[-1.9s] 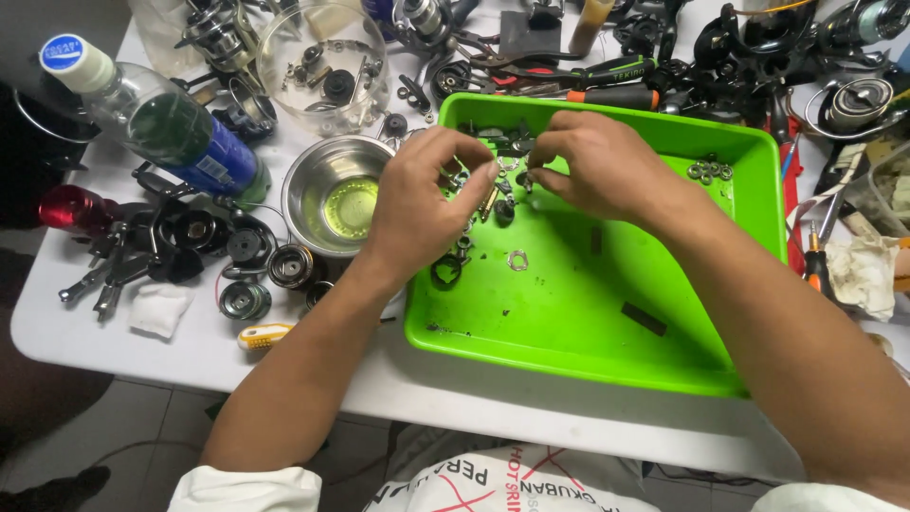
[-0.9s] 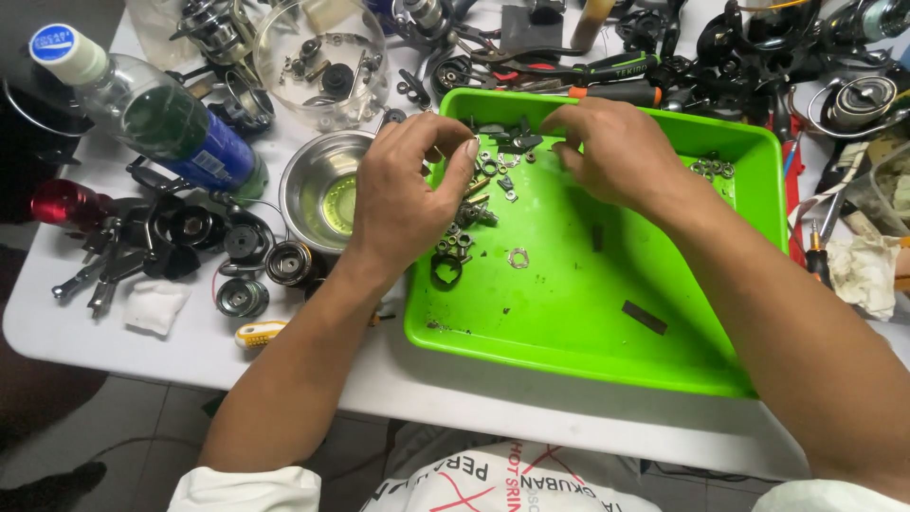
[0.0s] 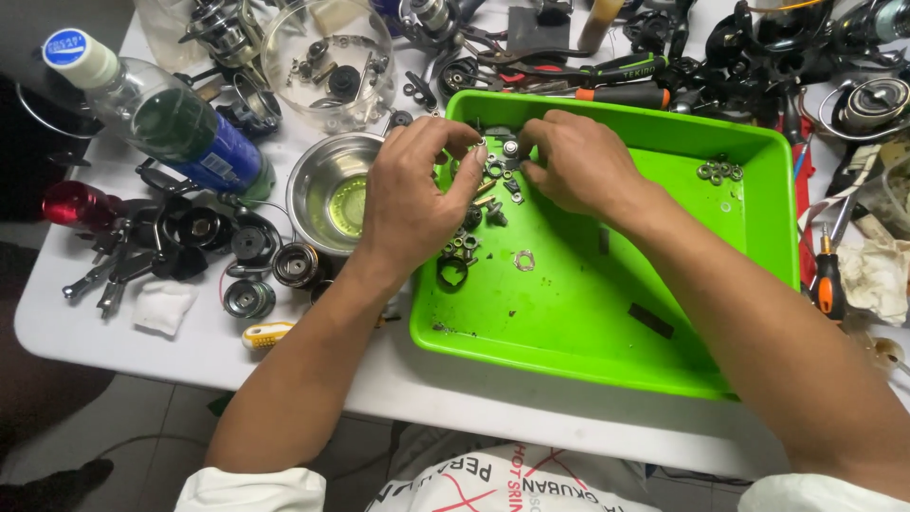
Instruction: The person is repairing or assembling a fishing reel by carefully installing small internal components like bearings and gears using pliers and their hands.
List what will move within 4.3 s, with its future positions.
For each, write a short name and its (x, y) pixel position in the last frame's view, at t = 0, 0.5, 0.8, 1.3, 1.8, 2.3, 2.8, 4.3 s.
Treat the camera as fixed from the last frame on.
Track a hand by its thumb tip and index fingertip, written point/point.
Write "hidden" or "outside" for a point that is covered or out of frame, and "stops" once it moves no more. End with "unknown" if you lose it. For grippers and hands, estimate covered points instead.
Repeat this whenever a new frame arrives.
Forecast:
crumpled white tissue: (874, 279) (874, 279) (874, 279) (874, 279) (867, 271) (889, 265) (674, 154) (647, 200)
left hand: (476, 146)/(479, 140) (481, 148)/(474, 144) (481, 149)/(474, 145) (482, 149)/(475, 146) (502, 162)/(497, 155) (510, 175)/(508, 166) (658, 174)/(637, 159) (599, 203)/(600, 202)
right hand: (527, 164)/(526, 153) (549, 147)/(550, 143) (531, 166)/(535, 147) (545, 143)/(543, 125) (881, 268)/(892, 238) (895, 281)/(909, 271) (642, 184)/(644, 164) (628, 221)/(617, 190)

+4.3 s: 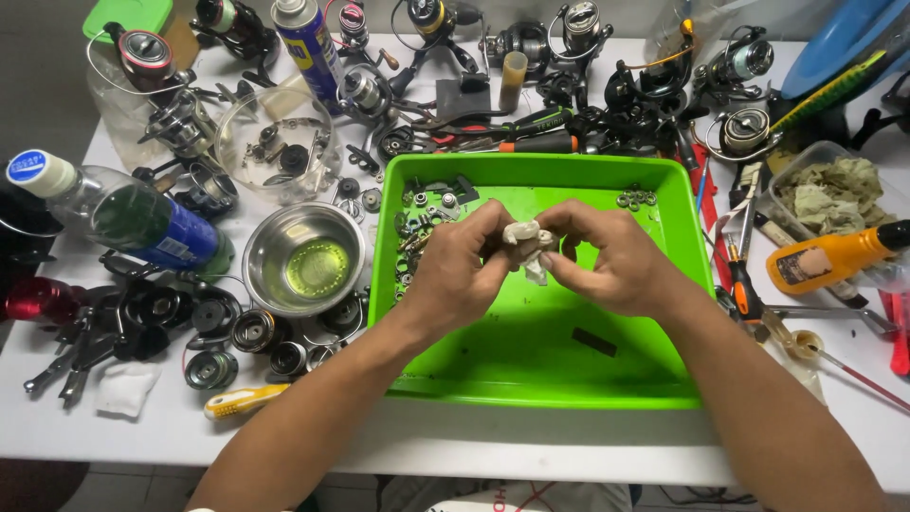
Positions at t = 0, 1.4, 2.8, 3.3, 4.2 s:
crumpled white tissue: (529, 245) (575, 286) (558, 275) (559, 288) (779, 242)
left hand: (517, 247)/(516, 246) (558, 276)/(554, 283) (549, 283)/(557, 260) (541, 284)/(545, 290) (506, 213)/(500, 188)
right hand: (545, 259)/(531, 233) (574, 262)/(559, 271) (575, 273)/(563, 258) (565, 284)/(557, 273) (778, 242)/(781, 239)

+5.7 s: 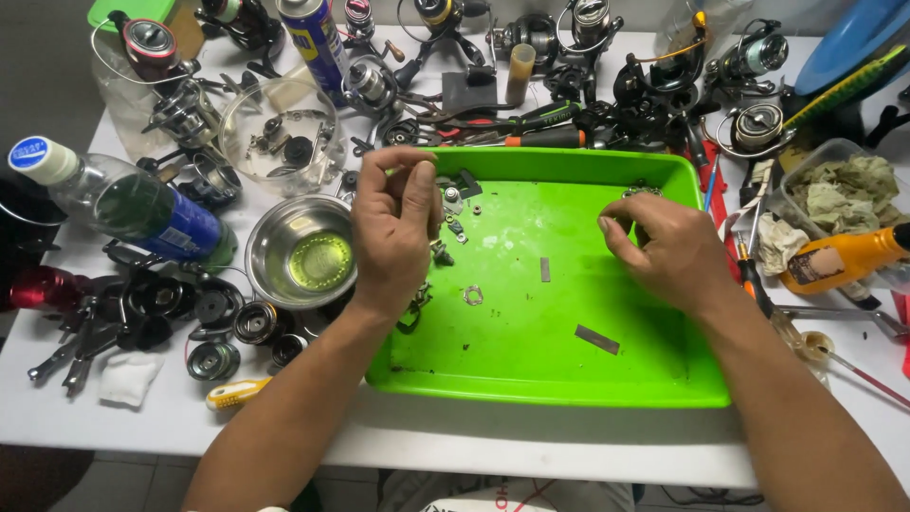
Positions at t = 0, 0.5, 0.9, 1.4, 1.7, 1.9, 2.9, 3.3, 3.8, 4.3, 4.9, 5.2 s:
black reel rotor with orange bail wire: (668, 74) (668, 74) (668, 74) (668, 74) (668, 74) (668, 74) (669, 70) (636, 13) (507, 186) (629, 21) (517, 234) (458, 255)
left hand: (423, 168)/(431, 162) (420, 158)/(410, 178) (410, 156)/(403, 157) (428, 181)/(420, 142) (423, 177)/(432, 158) (444, 257)/(492, 207) (520, 252)/(512, 263) (513, 240)/(512, 243) (504, 221)/(471, 167) (498, 215)/(488, 185) (544, 290)/(502, 160) (506, 304)/(460, 164)
right hand: (601, 221)/(606, 216) (606, 223)/(617, 219) (615, 211)/(627, 219) (648, 203)/(641, 175) (639, 190)/(660, 166) (688, 162)/(699, 141) (651, 78)/(674, 47) (658, 29)/(667, 31) (536, 239)/(545, 227) (617, 24)/(635, 26) (567, 258)/(557, 245) (615, 273)/(572, 189)

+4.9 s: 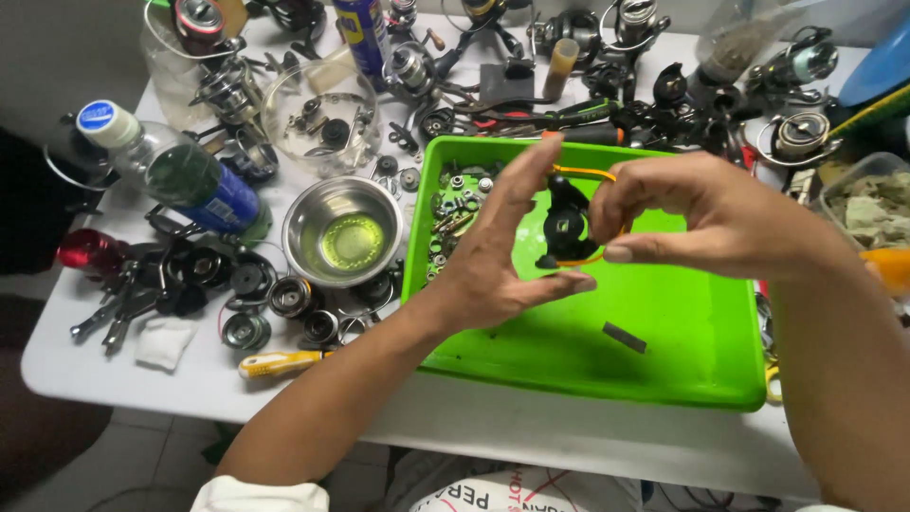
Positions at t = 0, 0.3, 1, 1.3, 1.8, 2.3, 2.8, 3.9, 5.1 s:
black reel rotor with orange bail wire: (566, 225) (513, 238) (206, 268) (225, 266) stops
grey reel body with shaft and crank handle: (722, 105) (722, 105) (722, 105) (722, 105) (733, 103) (737, 98) (770, 61) (780, 83) (598, 239)
left hand: (588, 282)/(558, 151) (552, 292)/(520, 151) (261, 266)/(161, 235) (293, 276)/(184, 222) (307, 283)/(210, 229) (542, 264)/(525, 197) (553, 248)/(551, 200) (546, 249)/(543, 194) (559, 253)/(586, 235)
right hand: (614, 252)/(602, 239) (663, 269)/(624, 183) (744, 165)/(746, 150) (757, 120)/(782, 89) (715, 130)/(737, 75) (723, 122)/(734, 83) (757, 85)/(775, 29) (758, 89)/(784, 50) (624, 263)/(607, 224)

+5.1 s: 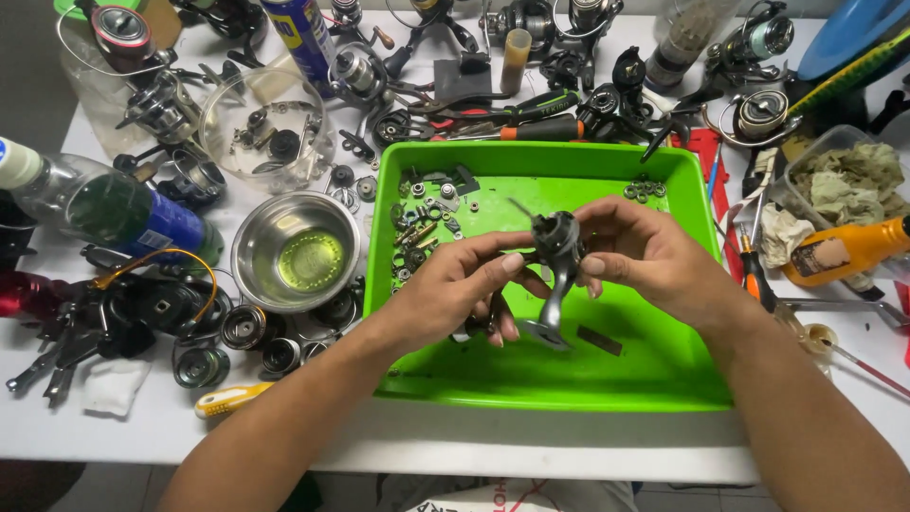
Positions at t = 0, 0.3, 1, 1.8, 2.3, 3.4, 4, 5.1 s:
grey reel body with shaft and crank handle: (557, 242) (556, 262) (558, 282) (541, 277) (541, 264) (542, 263) (544, 250) (557, 256)
left hand: (516, 262)/(545, 238) (530, 291)/(554, 266) (530, 298)/(556, 245) (508, 262)/(544, 288) (513, 255)/(545, 289) (513, 258)/(541, 277) (528, 283)/(530, 267) (524, 290)/(521, 237)
right hand: (587, 264)/(567, 223) (581, 288)/(573, 236) (583, 302)/(588, 257) (572, 305)/(576, 263) (575, 286)/(577, 249) (569, 284)/(575, 249) (565, 281)/(555, 223) (565, 278)/(573, 238)

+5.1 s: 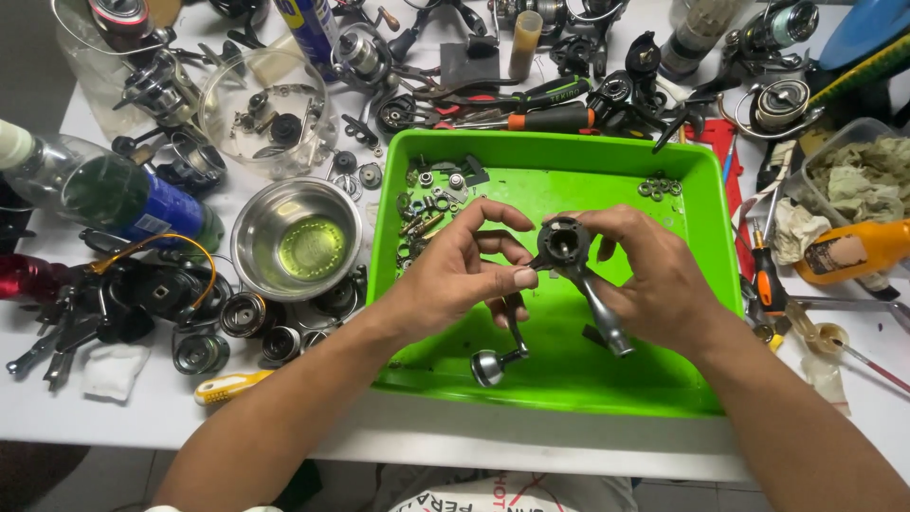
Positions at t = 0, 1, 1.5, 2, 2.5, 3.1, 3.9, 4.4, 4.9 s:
grey reel body with shaft and crank handle: (564, 247) (556, 252) (556, 279) (543, 303) (546, 308) (547, 305) (560, 260) (584, 244) (542, 257)
left hand: (530, 281)/(528, 227) (528, 279)/(537, 218) (530, 289)/(550, 265) (534, 297)/(548, 277) (540, 304)/(556, 278) (536, 304)/(546, 276) (541, 308)/(542, 269) (533, 300)/(541, 237) (542, 284)/(545, 249)
right hand: (572, 271)/(582, 229) (569, 282)/(571, 223) (564, 296)/(567, 250) (551, 309)/(546, 283) (554, 313)/(547, 295) (555, 311)/(550, 286) (563, 291)/(576, 232) (576, 281)/(583, 206) (543, 302)/(548, 216)

